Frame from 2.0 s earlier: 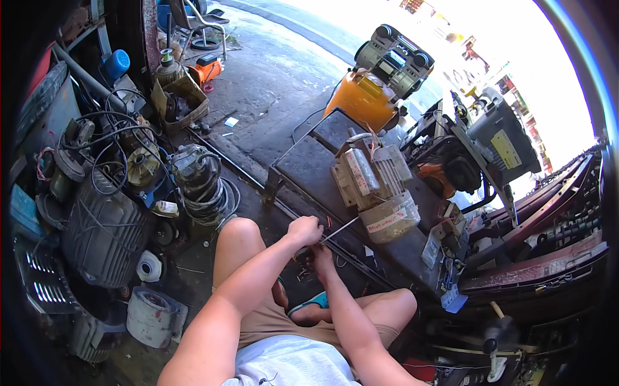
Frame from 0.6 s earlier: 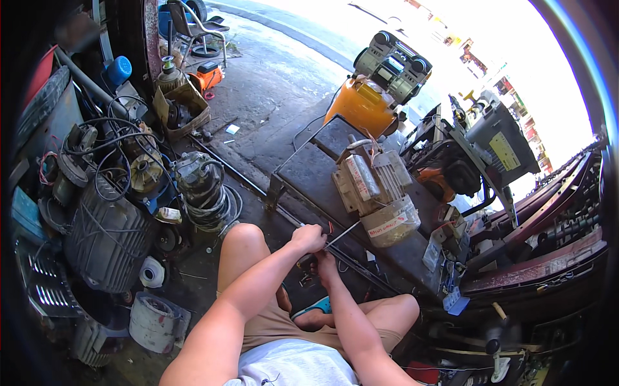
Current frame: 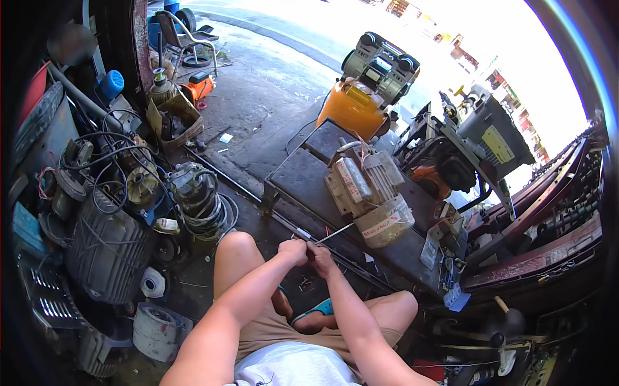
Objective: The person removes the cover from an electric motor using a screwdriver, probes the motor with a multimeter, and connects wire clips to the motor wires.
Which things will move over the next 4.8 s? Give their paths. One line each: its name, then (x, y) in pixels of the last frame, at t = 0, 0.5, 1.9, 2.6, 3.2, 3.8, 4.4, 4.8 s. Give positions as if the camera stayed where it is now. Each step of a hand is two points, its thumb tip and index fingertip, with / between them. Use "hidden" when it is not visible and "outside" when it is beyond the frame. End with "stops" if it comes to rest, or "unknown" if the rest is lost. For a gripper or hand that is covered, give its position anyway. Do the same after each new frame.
left hand: (302, 257)/(300, 251) (299, 260)/(297, 253) (300, 259)/(294, 248) (299, 252)/(288, 246) (302, 250)/(292, 244) (303, 250)/(292, 243) (338, 226)/(332, 219) (346, 224)/(343, 219)
right hand: (309, 241)/(302, 245) (309, 245)/(305, 245) (300, 238)/(300, 239) (296, 238)/(295, 240) (299, 235)/(300, 244) (298, 237)/(298, 242) (300, 235)/(304, 231) (300, 238)/(305, 230)

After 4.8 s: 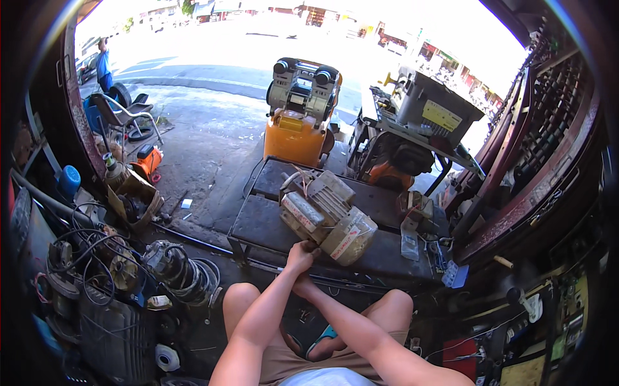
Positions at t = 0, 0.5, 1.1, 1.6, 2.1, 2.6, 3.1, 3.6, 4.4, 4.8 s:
long screwdriver with black and yellow handle: (306, 269) (321, 304) (377, 220) (370, 216) (365, 217) (365, 221) (416, 235) (415, 239) (415, 217) (365, 223)
round metal motor fan cover: (350, 237) (354, 237) (351, 237) (344, 236) (343, 236) (343, 239) (382, 255) (387, 245) (396, 240) (396, 240)
left hand: (319, 250)/(316, 245) (325, 248)/(323, 253) (315, 245)/(320, 254) (310, 247)/(314, 252) (314, 245)/(324, 245) (322, 246)/(333, 243) (346, 248)/(350, 256) (366, 261)/(368, 265) (343, 281)/(347, 279) (310, 251)/(314, 249)
right hand: (282, 277)/(284, 267) (322, 297)/(317, 297) (367, 217)/(364, 216) (363, 216)/(360, 220) (359, 220)/(364, 221) (364, 225)/(368, 222) (410, 233)/(412, 247) (410, 242)/(409, 240) (410, 225)/(408, 223) (367, 228)/(364, 225)

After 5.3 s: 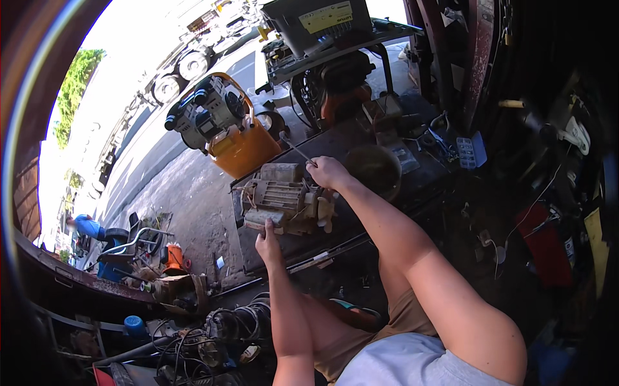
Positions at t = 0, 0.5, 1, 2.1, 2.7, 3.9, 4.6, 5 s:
long screwdriver with black and yellow handle: (309, 160) (290, 159) (301, 172) (338, 214) (347, 280) stops
grey electric motor with two capacitors: (281, 199) (284, 196) (284, 209) (277, 213) stops
left hand: (266, 220)/(274, 226) (278, 217)/(286, 223) (274, 226)/(277, 234) (324, 268)/(329, 263) (317, 263)/(331, 268) (303, 270)/(305, 264) (298, 270)/(299, 264) (299, 271)/(299, 264)
right hand: (309, 164)/(311, 165) (284, 161)/(291, 160) (296, 179)/(311, 175) (331, 214)/(322, 205) (353, 291)/(348, 284) (374, 292)/(351, 276) (380, 285)/(367, 277) (380, 284)/(367, 275)

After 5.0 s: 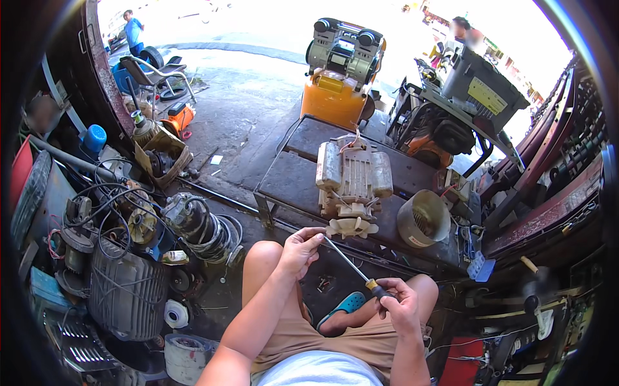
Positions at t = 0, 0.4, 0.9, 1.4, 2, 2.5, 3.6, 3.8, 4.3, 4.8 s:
long screwdriver with black and yellow handle: (362, 274) (372, 269) (409, 210) (413, 200) (385, 166) (381, 164) (375, 138) (365, 136) (352, 142) (392, 214)
left hand: (320, 235)/(323, 230) (324, 237)/(326, 231) (351, 187)/(353, 186) (355, 200)/(360, 197) (354, 202)/(358, 196) (338, 184)/(339, 196) (324, 154)/(316, 151) (320, 141)/(310, 141) (330, 234)/(338, 230) (325, 242)/(333, 240)
right hand: (385, 299)/(379, 285) (403, 286)/(406, 276) (452, 212)/(449, 214) (450, 184)/(448, 190) (393, 138)/(399, 128) (387, 139)/(390, 123) (371, 121)/(389, 121) (365, 119)/(381, 118) (343, 111)/(348, 107) (444, 210)/(431, 215)

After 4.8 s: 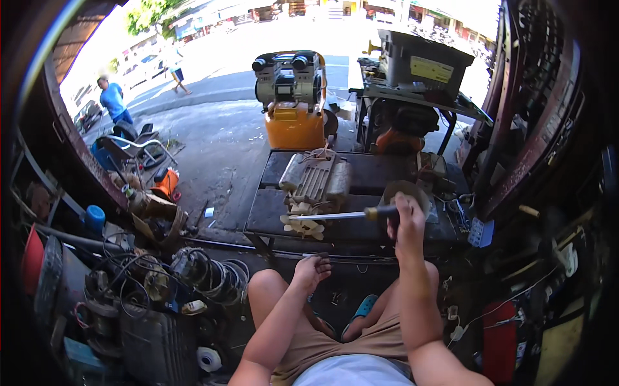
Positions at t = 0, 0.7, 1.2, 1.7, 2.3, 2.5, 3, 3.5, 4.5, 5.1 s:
long screwdriver with black and yellow handle: (355, 214) (366, 256) (360, 257) (359, 256) (347, 265) (347, 259) (347, 261) (339, 268) (336, 263) (337, 263)
left hand: (317, 258)/(325, 254) (307, 248)/(317, 248) (306, 245)/(317, 242) (302, 246)/(314, 244) (317, 240)/(322, 238) (319, 227)/(326, 223) (344, 194)/(329, 177) (333, 207)/(325, 186) (314, 238)/(314, 241) (312, 236)/(312, 238)
right hand: (401, 194)/(393, 202) (405, 252)/(397, 258) (400, 251)/(393, 258) (396, 249)/(394, 251) (369, 265)/(360, 270) (369, 263)/(360, 265) (368, 268)/(360, 269) (360, 274)/(352, 276) (359, 270)/(350, 271) (358, 270)/(353, 271)

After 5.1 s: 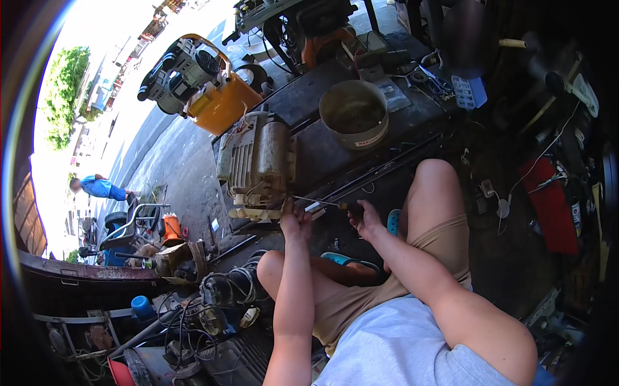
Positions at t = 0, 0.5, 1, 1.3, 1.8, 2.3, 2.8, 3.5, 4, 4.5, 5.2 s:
long screwdriver with black and yellow handle: (334, 205) (337, 202) (335, 204) (335, 203) (334, 200) (338, 172) (230, 132) (270, 101) (238, 117) (268, 146) (339, 213)
grey electric motor with two capacitors: (256, 159) (256, 159) (256, 159) (256, 159) (256, 159) (266, 154) (254, 159) (270, 154) (259, 155) stops
left hand: (289, 198)/(290, 200) (290, 196)/(291, 197) (289, 197)/(289, 199) (291, 199)/(293, 201) (336, 205)/(333, 206) (232, 156)/(224, 168) (229, 159)/(228, 178) (257, 174)/(275, 187) (268, 168)/(291, 176) (300, 207)/(306, 199) (283, 197)/(288, 194)
right hand: (359, 200)/(355, 203) (364, 196)/(362, 199) (358, 198)/(354, 206) (357, 194)/(352, 203) (364, 189)/(361, 203) (361, 183)/(350, 200) (250, 147)/(261, 135) (271, 115)/(285, 107) (252, 126)/(262, 116) (279, 178)/(278, 176) (355, 235)/(354, 233)

